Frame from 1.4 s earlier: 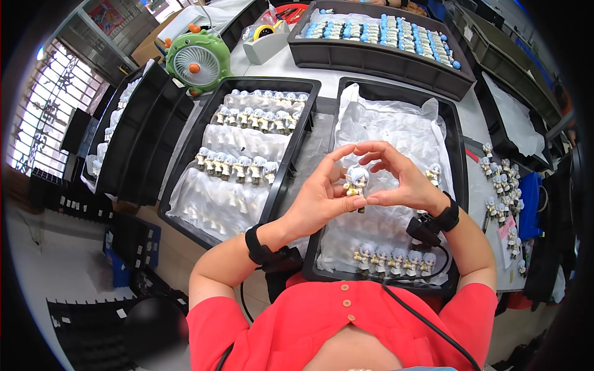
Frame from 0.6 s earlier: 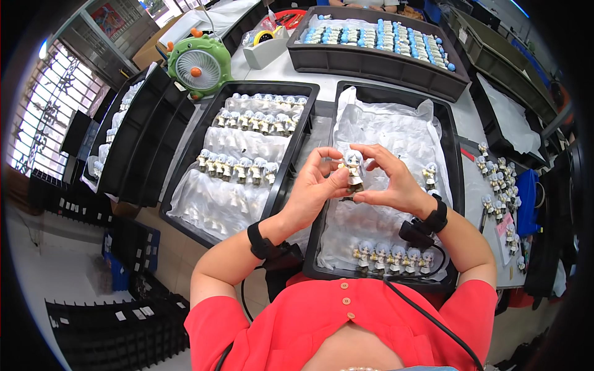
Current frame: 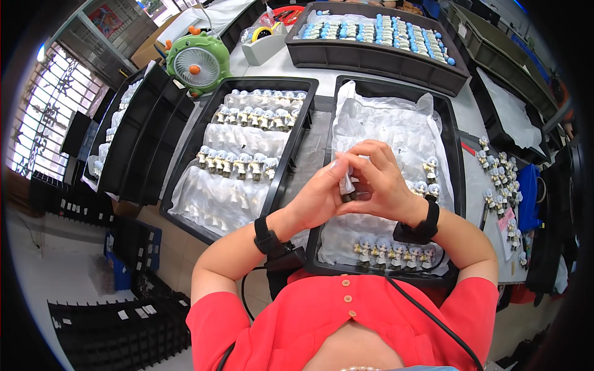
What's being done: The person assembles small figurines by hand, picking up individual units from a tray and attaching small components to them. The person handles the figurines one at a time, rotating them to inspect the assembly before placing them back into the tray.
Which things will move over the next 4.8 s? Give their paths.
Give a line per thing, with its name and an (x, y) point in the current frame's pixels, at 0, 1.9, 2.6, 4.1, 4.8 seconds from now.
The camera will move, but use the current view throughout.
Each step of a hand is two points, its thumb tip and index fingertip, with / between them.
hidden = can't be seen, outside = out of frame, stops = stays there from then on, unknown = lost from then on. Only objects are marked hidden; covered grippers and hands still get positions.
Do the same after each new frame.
white figurine with pale blue hair: (346, 179) (241, 221) (232, 223) stops
white figurine with pale blue hair: (431, 169) hidden (429, 168) (354, 165) (353, 165)
left hand: (337, 153)/(365, 162) (243, 227)/(241, 210) (249, 212)/(246, 183) (341, 153)/(351, 152) (338, 152)/(349, 150)
right hand: (343, 208)/(343, 155) (379, 159)/(374, 115) (433, 174)/(431, 153) (367, 159)/(360, 157) (368, 156)/(357, 155)

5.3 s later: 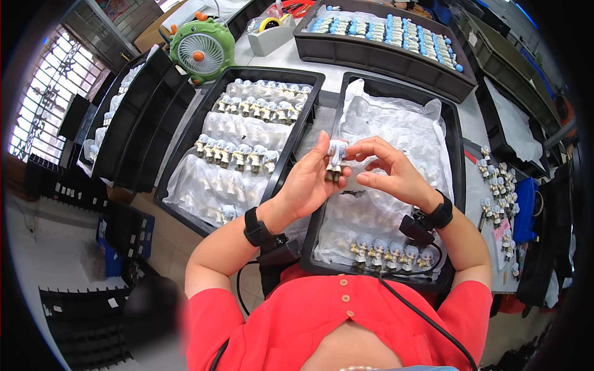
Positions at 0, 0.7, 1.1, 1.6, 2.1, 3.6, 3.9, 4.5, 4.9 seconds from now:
white figurine with pale blue hair: (336, 160) (339, 163) (343, 162) (288, 158) (218, 205) (214, 211) stops
white figurine with pale blue hair: hidden hidden hidden hidden hidden (376, 164) (353, 153) (345, 156) (348, 156)
left hand: (316, 134)/(347, 144) (321, 134)/(355, 138) (325, 134)/(356, 136) (299, 179)/(305, 145) (220, 213)/(216, 195) (368, 191)/(365, 141) (357, 167)/(348, 130) (336, 149)/(348, 134) (336, 148)/(349, 135)
right hand: (360, 180)/(351, 153) (360, 180)/(354, 148) (356, 187)/(352, 144) (361, 182)/(358, 139) (359, 178)/(353, 156) (381, 185)/(376, 146) (355, 177)/(354, 139) (352, 185)/(356, 133) (352, 187)/(355, 136)

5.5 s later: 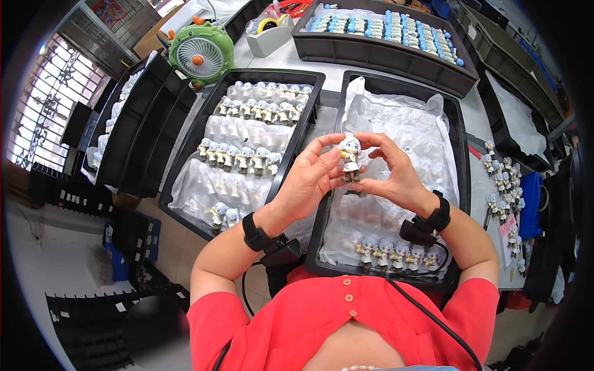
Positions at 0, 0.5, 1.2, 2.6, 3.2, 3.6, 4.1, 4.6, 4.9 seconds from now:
white figurine with pale blue hair: (350, 158) (349, 163) (351, 165) (203, 197) (204, 208) stops
white figurine with pale blue hair: (417, 232) (417, 232) (417, 232) (417, 232) (417, 232) (416, 226) (361, 169) (355, 159) (357, 154)
left hand: (333, 146)/(345, 136) (341, 153)/(350, 144) (339, 150)/(358, 142) (210, 203)/(204, 189) (212, 194)/(209, 179) (336, 206)/(344, 188) (372, 178)/(371, 140) (348, 155)/(354, 136) (338, 146)/(351, 132)
right hand: (358, 187)/(357, 136) (357, 187)/(358, 140) (353, 191)/(361, 128) (368, 163)/(367, 121) (401, 202)/(395, 184) (421, 231)/(419, 208) (375, 169)/(371, 145) (358, 188)/(355, 136) (360, 188)/(356, 132)

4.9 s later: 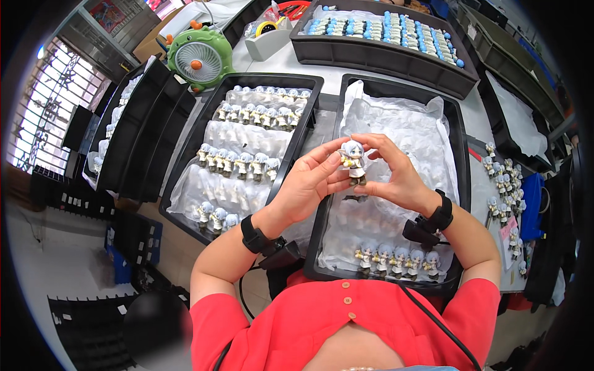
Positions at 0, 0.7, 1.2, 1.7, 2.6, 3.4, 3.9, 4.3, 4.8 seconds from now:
white figurine with pale blue hair: (354, 162) (352, 161) (353, 163) (352, 162) (354, 160) (348, 173) (349, 170) (353, 163) (211, 168)
left hand: (335, 153)/(349, 138) (334, 153)/(344, 139) (337, 154)/(347, 138) (340, 156)/(346, 138) (339, 156)/(345, 141) (348, 166)/(365, 151) (334, 149)/(362, 146) (337, 149)/(359, 140) (222, 173)/(219, 154)
right hand: (358, 194)/(354, 138) (359, 193)/(352, 136) (359, 192)/(354, 138) (359, 190)/(354, 137) (359, 188)/(364, 131) (354, 197)/(357, 137) (355, 198)/(358, 131) (359, 189)/(362, 126) (366, 180)/(364, 124)

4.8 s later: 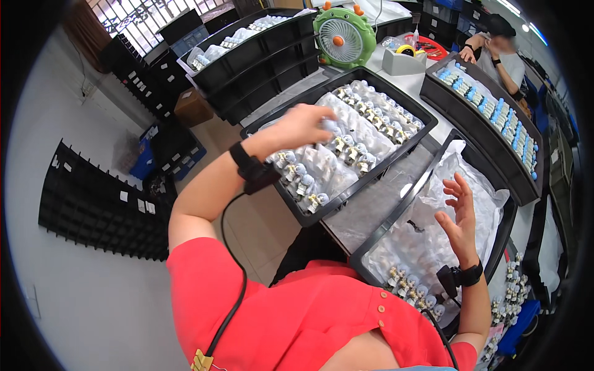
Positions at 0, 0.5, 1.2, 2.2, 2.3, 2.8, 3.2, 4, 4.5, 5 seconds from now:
white figurine with pale blue hair: (328, 127) (281, 147) (278, 151) stops
white figurine with pale blue hair: hidden hidden (464, 271) (441, 193) (435, 195) (432, 193) (433, 194) (434, 195) (430, 198) (430, 197)
left hand: (330, 138)/(335, 122) (278, 153)/(286, 140) (305, 149)/(315, 127) (437, 208)/(445, 171) (434, 206)/(441, 173) (432, 185)/(439, 171) (432, 185)/(439, 171) (432, 186)/(441, 172) (430, 188)/(438, 174) (429, 181)/(434, 174)
right hand: (436, 215)/(457, 173) (433, 216)/(439, 190) (462, 278)/(469, 260) (435, 210)/(446, 182) (428, 213)/(442, 180) (424, 219)/(444, 175) (423, 219)/(443, 177) (425, 220)/(445, 179) (426, 218)/(443, 182) unknown

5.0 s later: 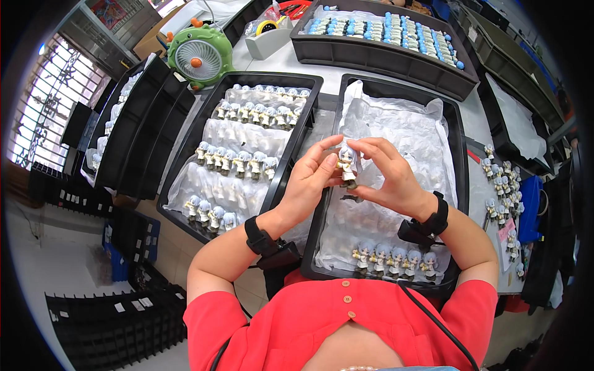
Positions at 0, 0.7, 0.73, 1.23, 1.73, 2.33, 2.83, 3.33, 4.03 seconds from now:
white figurine with pale blue hair: (347, 166) (348, 164) (348, 164) (346, 161) (346, 165) (344, 159) (268, 152) (187, 192) (190, 194)
left hand: (335, 154)/(341, 138) (338, 157)/(344, 141) (338, 157)/(344, 141) (352, 169)/(348, 140) (341, 155)/(360, 141) (341, 152)/(357, 138) (267, 169)/(272, 143) (185, 195)/(183, 183) (184, 190)/(186, 182)

